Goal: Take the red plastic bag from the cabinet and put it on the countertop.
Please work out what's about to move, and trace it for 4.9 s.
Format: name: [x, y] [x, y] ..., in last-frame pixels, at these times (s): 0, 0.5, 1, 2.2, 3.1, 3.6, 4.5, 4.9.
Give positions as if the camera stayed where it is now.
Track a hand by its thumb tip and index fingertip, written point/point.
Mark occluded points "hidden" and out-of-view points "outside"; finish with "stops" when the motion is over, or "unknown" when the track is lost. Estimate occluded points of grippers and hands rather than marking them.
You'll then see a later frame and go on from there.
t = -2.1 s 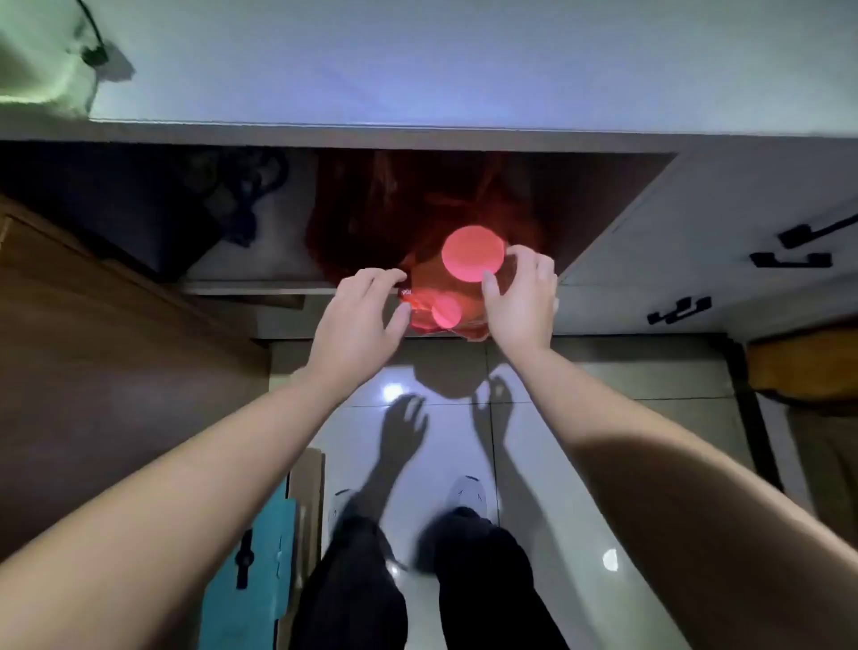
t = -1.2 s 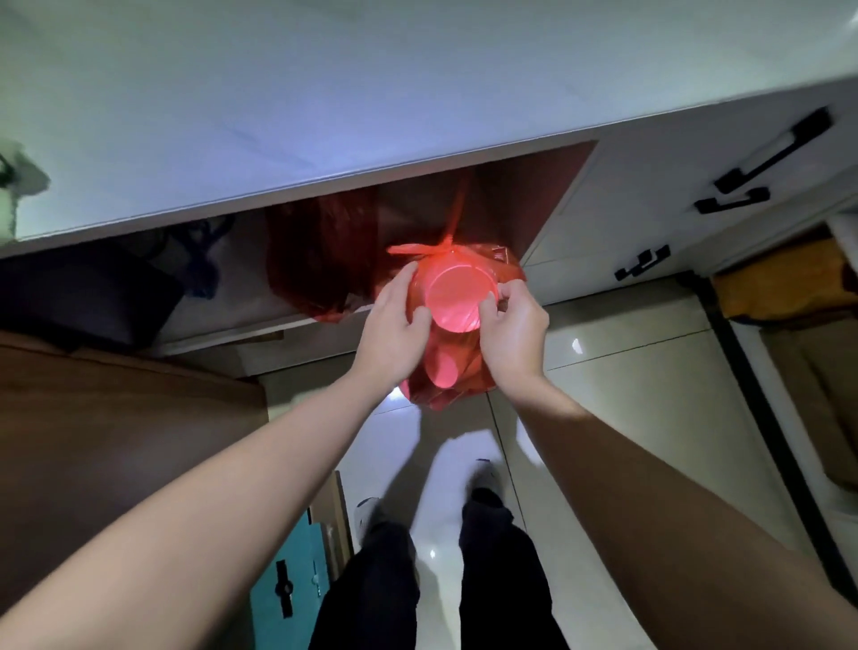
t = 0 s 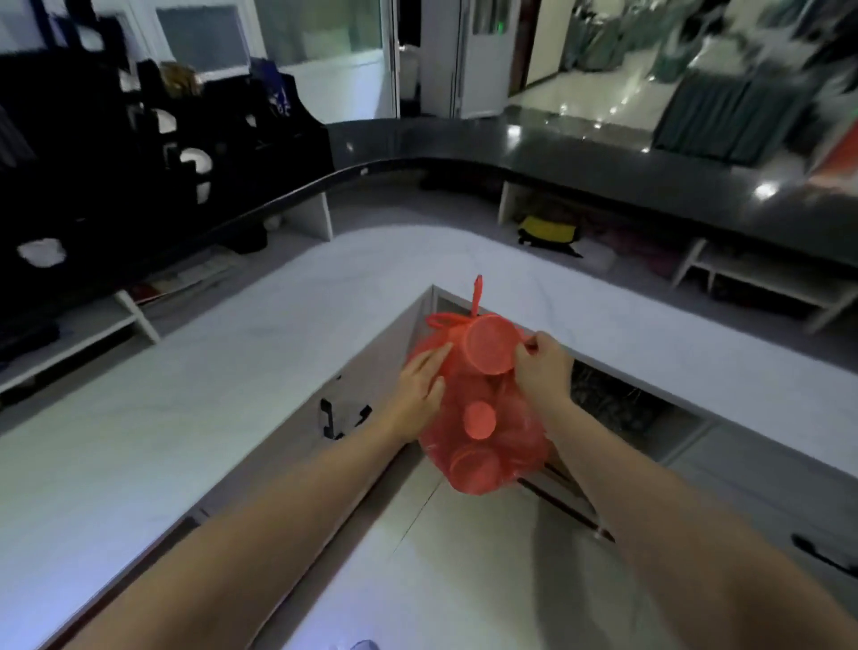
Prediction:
red plastic bag of cups: [480, 402] [566, 294] [621, 282] [626, 288] stops
left hand: [437, 379]/[444, 344] [519, 267]/[534, 246] [582, 264]/[595, 248] [486, 330]/[493, 330] outside outside outside outside
right hand: [520, 347]/[516, 353] [621, 244]/[615, 251] [671, 251]/[665, 252] [518, 323]/[519, 323] [317, 626]/[340, 611] outside outside outside

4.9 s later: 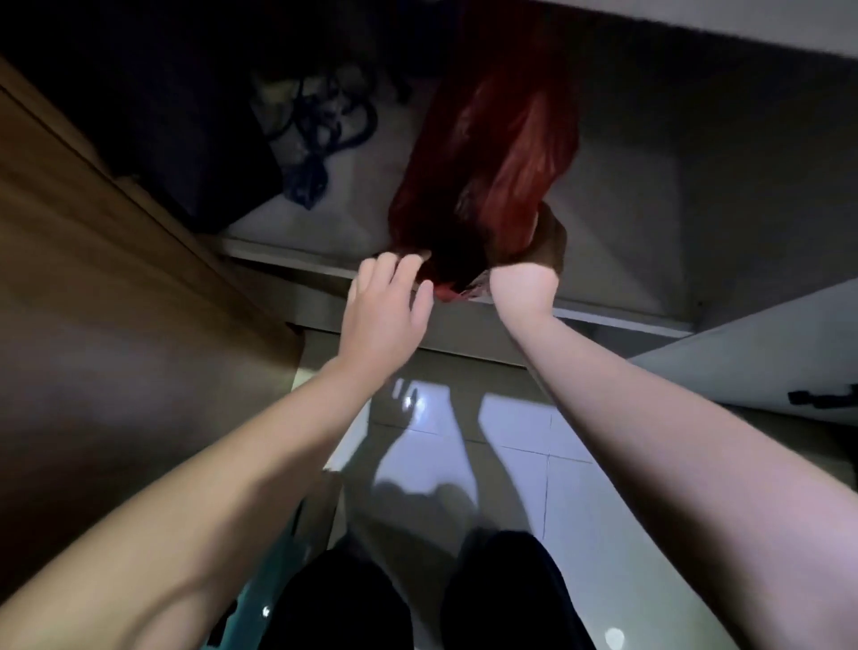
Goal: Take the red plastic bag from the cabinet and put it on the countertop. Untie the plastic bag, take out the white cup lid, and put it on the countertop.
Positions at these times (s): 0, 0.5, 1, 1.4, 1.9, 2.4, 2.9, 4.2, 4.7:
red plastic bag of lids: [485, 168] [483, 179] [556, 295] outside hidden hidden hidden hidden hidden
left hand: [421, 286]/[412, 265] [432, 274]/[421, 254] [505, 305]/[506, 232] unknown
right hand: [495, 238]/[517, 229] [513, 215]/[505, 217] [666, 211]/[640, 237] unknown

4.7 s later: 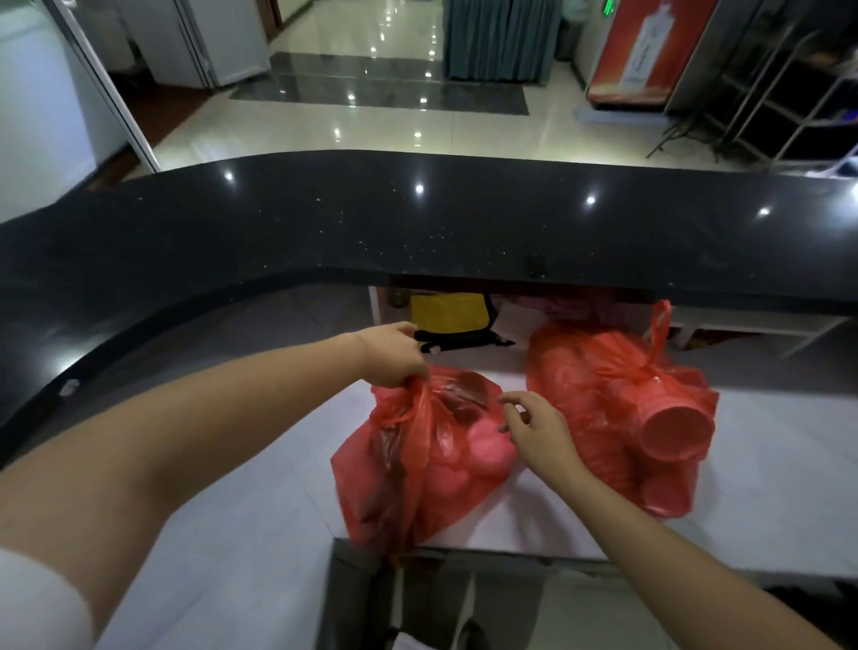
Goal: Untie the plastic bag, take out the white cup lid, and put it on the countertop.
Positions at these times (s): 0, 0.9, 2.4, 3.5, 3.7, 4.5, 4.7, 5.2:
red plastic bag of lids: [422, 456] [417, 425] [419, 464] [427, 456] [425, 457] [417, 449] stops
left hand: [407, 380]/[411, 385] [397, 375]/[381, 381] [431, 429]/[427, 428] [374, 458]/[406, 404] [412, 429]/[418, 391] [334, 393]/[339, 396] [340, 421]/[369, 409] [412, 423]/[412, 400]
right hand: [512, 409]/[499, 403] [447, 340]/[443, 334] [440, 429]/[446, 426] [451, 437]/[454, 431] [444, 432]/[445, 426] [522, 434]/[508, 444] [526, 394]/[501, 381] [437, 416]/[427, 408]

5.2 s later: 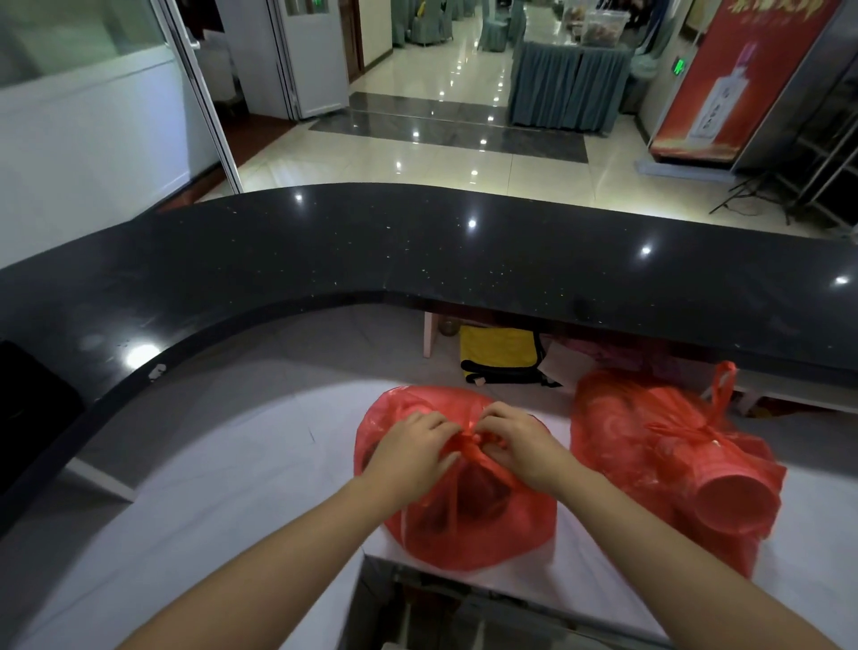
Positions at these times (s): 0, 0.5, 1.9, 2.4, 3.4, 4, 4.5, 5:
red plastic bag of lids: [456, 480] [459, 476] [472, 479] [477, 481] [468, 467] [464, 448] [460, 454] [457, 472]
left hand: [458, 449]/[459, 426] [356, 426]/[354, 432] [393, 444]/[394, 431] [437, 446]/[448, 417] [448, 423]/[462, 406] [413, 418]/[428, 379] [406, 417]/[416, 382] [376, 426]/[395, 403]
right hand: [481, 446]/[472, 437] [570, 472]/[560, 467] [578, 536]/[572, 528] [506, 478]/[503, 478] [472, 468]/[459, 456] [498, 421]/[487, 390] [500, 407]/[494, 384] [496, 417]/[489, 400]

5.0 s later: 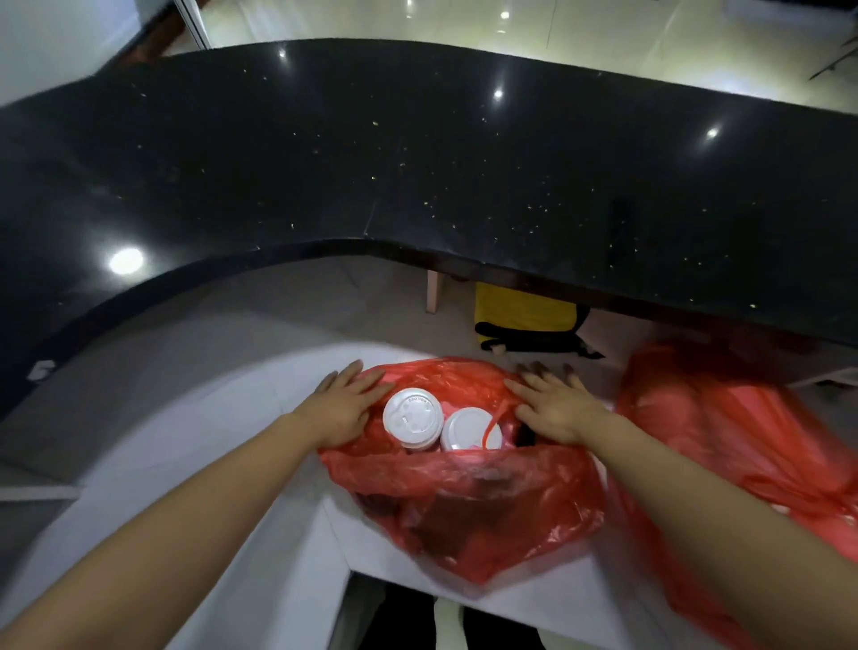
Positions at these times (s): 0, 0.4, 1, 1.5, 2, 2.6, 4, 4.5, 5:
stack of white cup lids: [413, 417] [407, 426] [406, 418] [396, 390] [243, 604] outside hidden hidden hidden
left hand: [364, 410]/[389, 378] [359, 427]/[383, 391] [358, 433]/[375, 397] [343, 414]/[356, 388] [227, 620]/[226, 588] outside outside [327, 606]/[330, 632] [419, 444]/[421, 451]
right hand: [517, 405]/[508, 376] [408, 440]/[396, 402] [411, 450]/[382, 398] [407, 432]/[368, 365] [273, 645]/[191, 549] outside outside [442, 514]/[474, 530] [516, 467]/[512, 461]

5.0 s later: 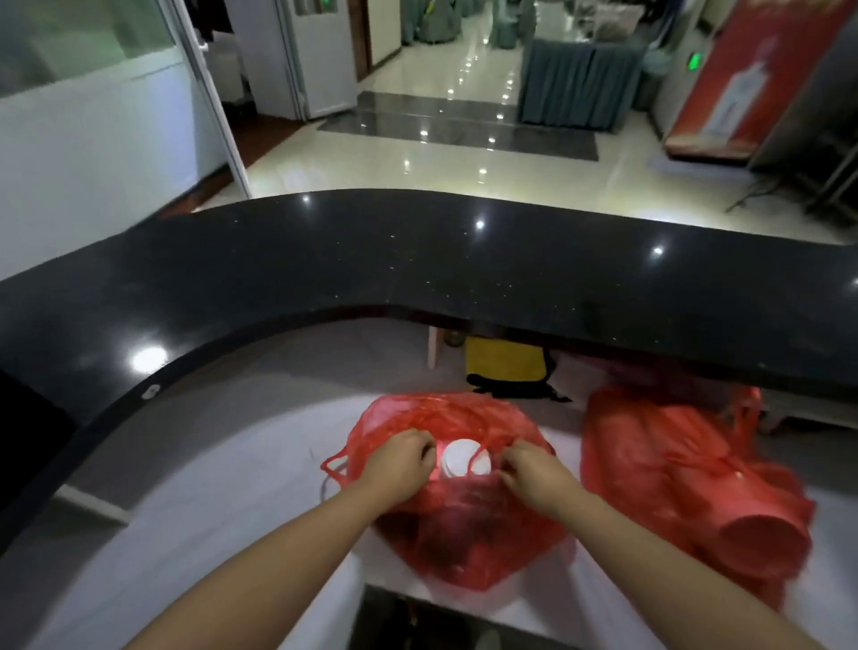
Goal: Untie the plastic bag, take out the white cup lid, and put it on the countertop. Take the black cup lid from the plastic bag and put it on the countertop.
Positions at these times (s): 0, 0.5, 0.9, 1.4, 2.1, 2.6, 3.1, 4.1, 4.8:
stack of white cup lids: [465, 458] [472, 459] [478, 467] [464, 449] [366, 547] outside outside hidden hidden
left hand: [428, 449]/[429, 457] [470, 464]/[457, 445] [473, 483]/[465, 457] [465, 460]/[443, 435] [357, 548]/[354, 559] outside outside outside [415, 573]/[407, 606]
right hand: [504, 469]/[501, 468] [536, 496]/[526, 496] [538, 492]/[527, 493] [529, 471]/[530, 476] [389, 586]/[347, 516] outside outside outside [510, 511]/[493, 504]

